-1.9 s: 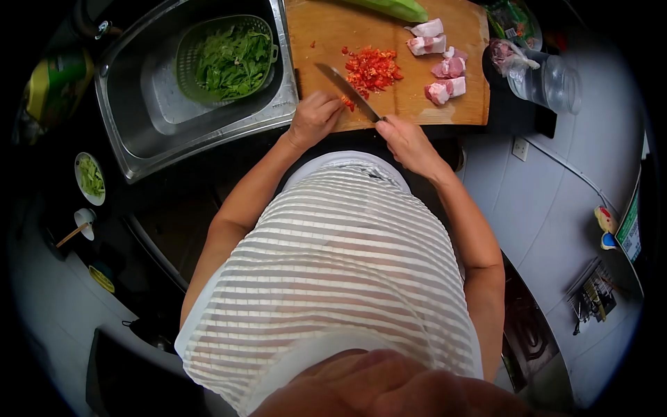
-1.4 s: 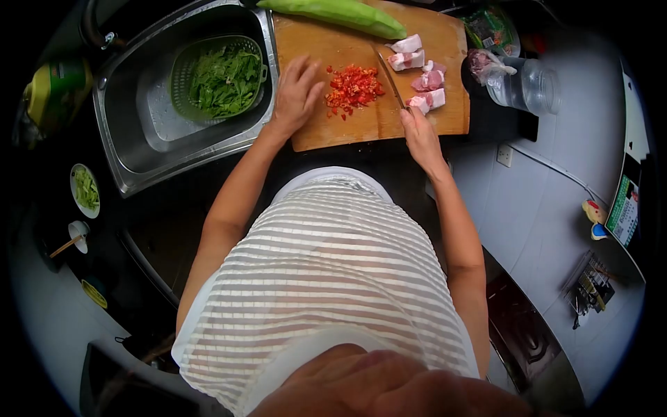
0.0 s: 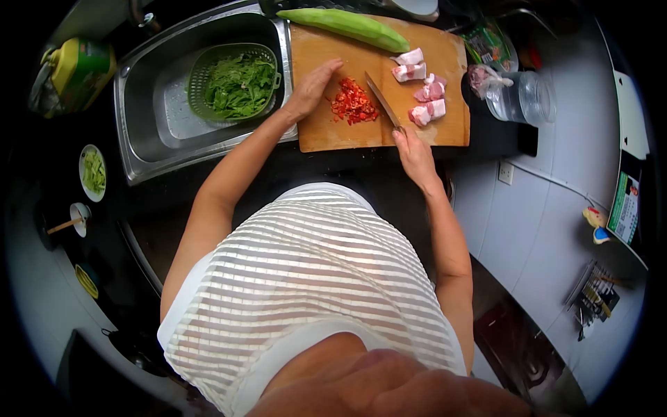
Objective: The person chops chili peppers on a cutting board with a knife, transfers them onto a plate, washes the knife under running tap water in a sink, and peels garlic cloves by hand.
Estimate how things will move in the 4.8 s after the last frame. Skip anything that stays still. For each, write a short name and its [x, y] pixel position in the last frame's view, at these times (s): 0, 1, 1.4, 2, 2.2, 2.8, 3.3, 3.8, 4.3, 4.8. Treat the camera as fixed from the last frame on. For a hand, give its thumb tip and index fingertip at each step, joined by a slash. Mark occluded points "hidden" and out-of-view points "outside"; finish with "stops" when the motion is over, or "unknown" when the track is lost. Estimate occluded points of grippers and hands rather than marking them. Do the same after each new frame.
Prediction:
cleaver with wooden handle: [387, 108] [371, 136] [347, 129] [97, 181] [93, 171] [96, 166] [86, 163] [93, 194] [103, 170] [141, 142]
chopped red chili peppers: [353, 102] [358, 103] [345, 94] [88, 167] [101, 164] [89, 174] [97, 172] stops
left hand: [329, 69]/[341, 63] [371, 121]/[366, 82] [358, 100]/[351, 82] [83, 166]/[79, 166] [88, 166]/[87, 164] [85, 181]/[79, 166] [87, 181]/[80, 169] [61, 209]/[67, 178] [99, 213]/[100, 212] [86, 191]/[78, 182]
right hand: [397, 135]/[401, 129] [382, 153]/[359, 155] [351, 140]/[330, 144] [100, 177]/[106, 192] [99, 167]/[104, 180] [100, 163]/[107, 175] [93, 159]/[96, 174] [96, 189]/[108, 196] [110, 169]/[120, 180] [148, 150]/[160, 160]

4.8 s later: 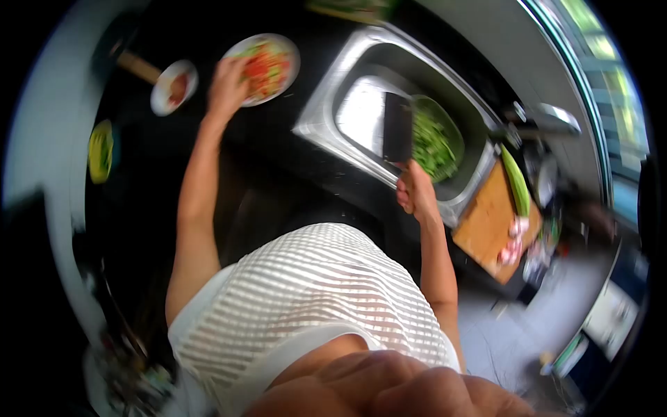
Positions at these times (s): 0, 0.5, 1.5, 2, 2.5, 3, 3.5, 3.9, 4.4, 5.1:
cleaver with wooden handle: [399, 138] [430, 151] [482, 243] [480, 226] [372, 120] [473, 209] [480, 270] [480, 231] [490, 260] [482, 197]
left hand: [244, 79]/[247, 58] [425, 158]/[427, 166] [486, 209]/[494, 200] [486, 203]/[490, 198] [351, 82]/[352, 78] [311, 59]/[310, 62] [425, 131]/[423, 130] [425, 148]/[422, 148] [414, 150]/[411, 150] [424, 162]/[420, 162]
right hand: [414, 160]/[397, 169] [455, 215]/[469, 206] [475, 261]/[470, 257] [475, 245]/[468, 240] [391, 145]/[375, 146] [462, 229]/[453, 220] [473, 281]/[467, 272] [472, 245]/[462, 239] [483, 271]/[476, 263] [474, 215]/[465, 213]

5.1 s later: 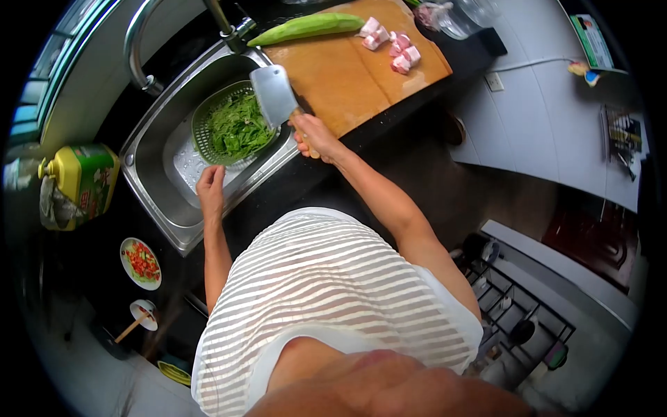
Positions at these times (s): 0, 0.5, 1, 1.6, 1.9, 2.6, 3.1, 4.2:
cleaver with wooden handle: [278, 102] [417, 148] [432, 157] [425, 136] [404, 126] [406, 144] [367, 170] [316, 106]
left hand: [221, 166]/[223, 167] [299, 153]/[297, 152] [389, 122]/[389, 120] [376, 99]/[377, 91] [305, 90]/[303, 83] [296, 125]/[292, 124] [263, 153]/[260, 155] [246, 160]/[244, 176]
right hand: [296, 119]/[293, 127] [421, 169]/[408, 167] [434, 180]/[421, 174] [432, 162]/[416, 158] [417, 150]/[400, 148] [416, 165]/[403, 168] [379, 189]/[369, 194] [324, 134]/[322, 136]

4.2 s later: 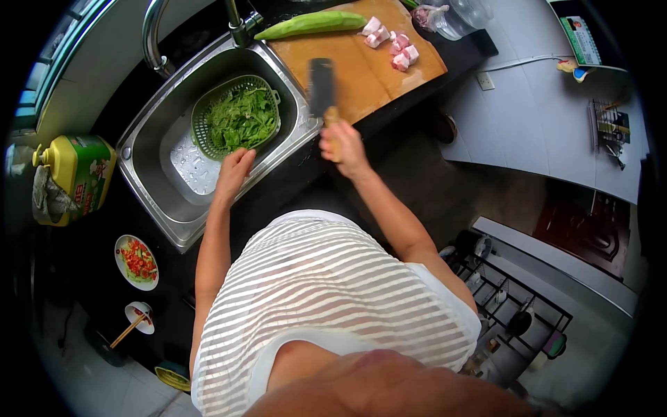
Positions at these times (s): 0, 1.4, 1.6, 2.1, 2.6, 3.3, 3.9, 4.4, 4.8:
cleaver with wooden handle: [324, 97] [291, 109] [378, 99] [338, 92] [277, 104] [225, 124] [220, 123] [226, 112] [218, 121]
left hand: [252, 150]/[249, 167] [270, 143]/[266, 158] [253, 153]/[252, 168] [253, 146]/[252, 162] [267, 142]/[267, 156] [215, 135]/[230, 128] [216, 113]/[219, 119] [174, 106]/[176, 103] [216, 131]/[219, 132]
right hand: [332, 124]/[329, 126] [325, 123]/[313, 126] [395, 122]/[378, 120] [358, 113]/[344, 115] [301, 112]/[294, 119] [250, 7]/[239, 5] [228, 92]/[230, 99] [224, 110]/[226, 121] [216, 111]/[213, 126]

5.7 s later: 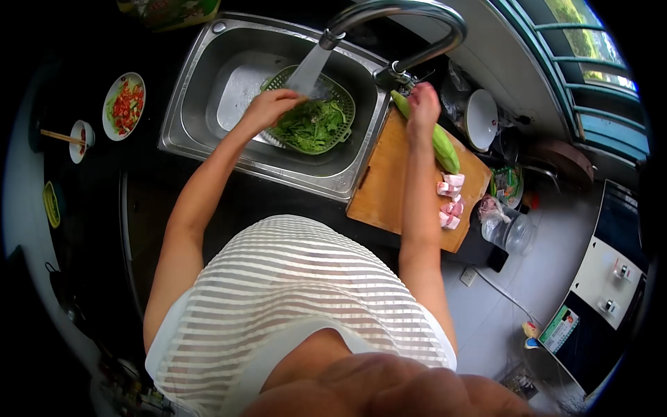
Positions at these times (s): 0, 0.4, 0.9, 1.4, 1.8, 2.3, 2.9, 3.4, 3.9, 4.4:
cleaver with wooden handle: [311, 94] [278, 119] [321, 110] [474, 215] [471, 205] stops
green plastic packet: [505, 182] [505, 182] [505, 182] [505, 182] [505, 182] [498, 178] [512, 166] [535, 154] [522, 145] [522, 145]
left hand: [295, 103]/[298, 101] [248, 151]/[254, 142] [251, 157]/[257, 139] [265, 127]/[254, 134] [370, 143]/[371, 137] [410, 184]/[407, 176] [417, 183]/[416, 177] [421, 184]/[420, 177] [433, 176]/[434, 169] [509, 153]/[517, 144]
right hand: [421, 83]/[415, 83] [370, 112]/[360, 117] [328, 151]/[333, 130] [460, 236]/[471, 229] [476, 224]/[479, 219] [517, 173]/[520, 175] [523, 169]/[520, 159] [551, 153]/[550, 145] [538, 159]/[543, 141] [545, 205]/[544, 197]

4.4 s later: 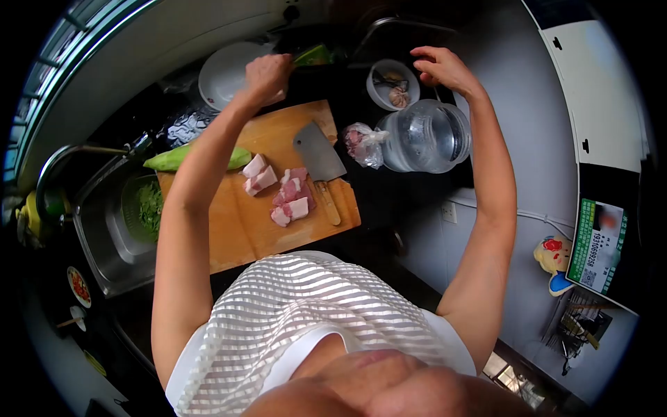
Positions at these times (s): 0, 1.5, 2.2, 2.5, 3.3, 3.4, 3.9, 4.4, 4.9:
garlic bulb: [399, 97] [403, 89] [293, 87] [196, 189] [142, 272] [146, 275] [150, 281] [134, 290] [155, 278]
small piece of ginger: hidden [406, 65] [433, 84] [259, 171] [171, 257] [171, 259] [175, 269] [169, 280] [203, 265]
pinkish garlic cloves: hidden hidden hidden hidden hidden hidden hidden [154, 271] [184, 256]
left hand: [293, 68]/[293, 48] [402, 95]/[408, 83] [267, 83]/[311, 80] [223, 197]/[199, 158] [164, 271]/[152, 241] [167, 273]/[153, 245] [167, 280]/[156, 257] [139, 293]/[135, 261] [168, 281]/[160, 245]
right hand: [417, 65]/[412, 55] [403, 75]/[404, 66] [424, 53]/[418, 49] [228, 156]/[227, 145] [154, 253]/[156, 242] [155, 261]/[159, 250] [160, 264]/[158, 260] [153, 267]/[150, 262] [184, 254]/[180, 240]

